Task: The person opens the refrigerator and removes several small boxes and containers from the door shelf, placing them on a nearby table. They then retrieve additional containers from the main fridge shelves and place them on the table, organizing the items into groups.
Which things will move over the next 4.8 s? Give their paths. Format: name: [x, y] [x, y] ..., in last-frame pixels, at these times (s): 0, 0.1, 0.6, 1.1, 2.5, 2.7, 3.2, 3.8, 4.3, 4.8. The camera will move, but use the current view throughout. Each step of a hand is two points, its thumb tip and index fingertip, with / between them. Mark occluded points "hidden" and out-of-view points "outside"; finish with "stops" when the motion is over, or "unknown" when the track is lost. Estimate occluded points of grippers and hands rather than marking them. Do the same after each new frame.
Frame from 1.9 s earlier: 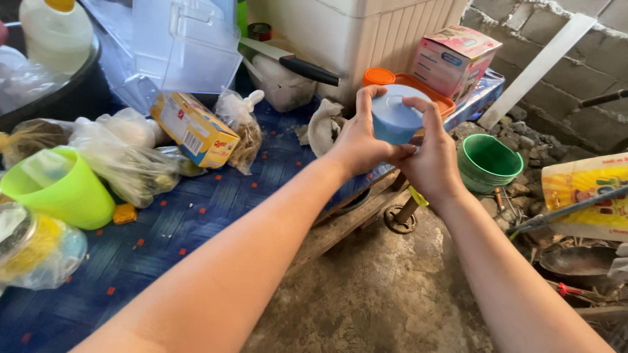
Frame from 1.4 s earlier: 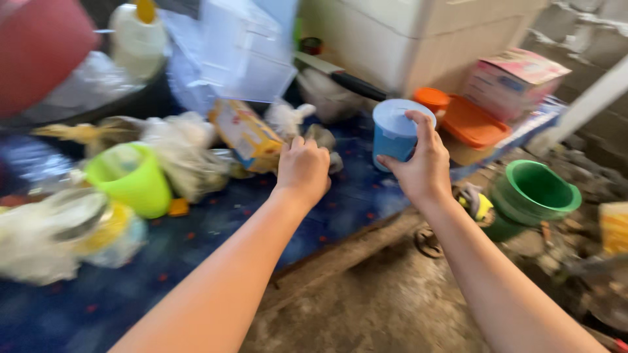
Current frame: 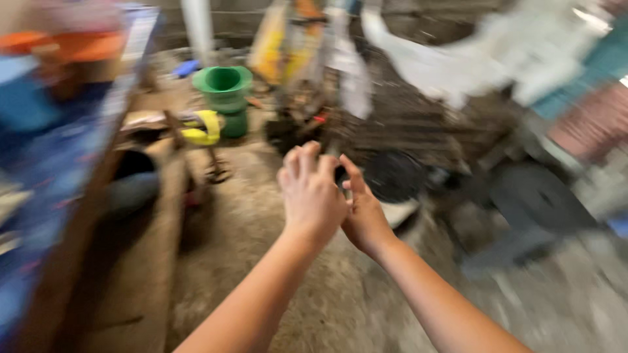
left hand: [338, 192]/[334, 163] [399, 220]/[405, 196] outside outside outside outside outside outside outside outside
right hand: [329, 200]/[345, 156] [381, 230]/[402, 189] outside outside outside outside outside outside outside outside

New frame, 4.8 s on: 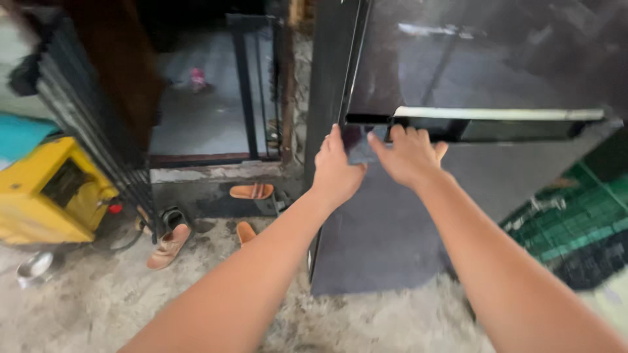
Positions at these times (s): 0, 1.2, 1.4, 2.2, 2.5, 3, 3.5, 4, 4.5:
dark lower refrigerator door: [432, 201] [554, 336] [562, 339] [569, 196] stops
clear plastic fridge drawer: hidden [422, 127] [422, 127] [422, 127] [422, 127] [414, 124] [451, 141] [450, 144] [443, 143]
left hand: [364, 164]/[332, 124] outside outside [402, 199]/[404, 193] [384, 181]/[385, 181] [395, 181]/[395, 181] [414, 147]/[416, 138] [399, 151]/[397, 133] [385, 130]/[372, 111]
right hand: [371, 136]/[393, 135] outside outside [424, 182]/[412, 189] [439, 143]/[417, 149] [444, 128]/[412, 127] [446, 145]/[414, 152] [436, 159]/[420, 158] [455, 131]/[452, 143]

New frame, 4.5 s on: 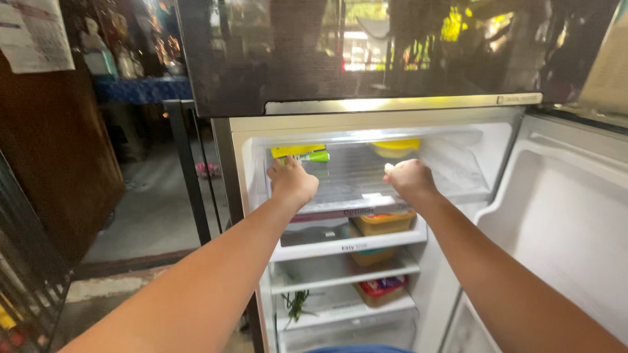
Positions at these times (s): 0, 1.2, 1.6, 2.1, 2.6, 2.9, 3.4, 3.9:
round container with yellow lid: [395, 147] [402, 156] [392, 167] [428, 176] [409, 215] [385, 248] [362, 239] [319, 244]
yellow and green pouch: [300, 153] [301, 157] [308, 163] [306, 170] [329, 187] [333, 185] [328, 161] [269, 200]
left hand: [304, 181]/[287, 163] [309, 172]/[301, 174] [305, 174]/[310, 162] [320, 190]/[318, 183] [307, 173]/[285, 180] [314, 177]/[297, 182] [295, 178]/[297, 192] [223, 223]/[230, 248]
right hand: [385, 169]/[388, 186] [424, 148]/[426, 150] [417, 153]/[418, 159] [456, 163]/[435, 174] [435, 201]/[421, 211] [401, 214]/[416, 222] [365, 207]/[390, 200] [327, 213]/[371, 206]

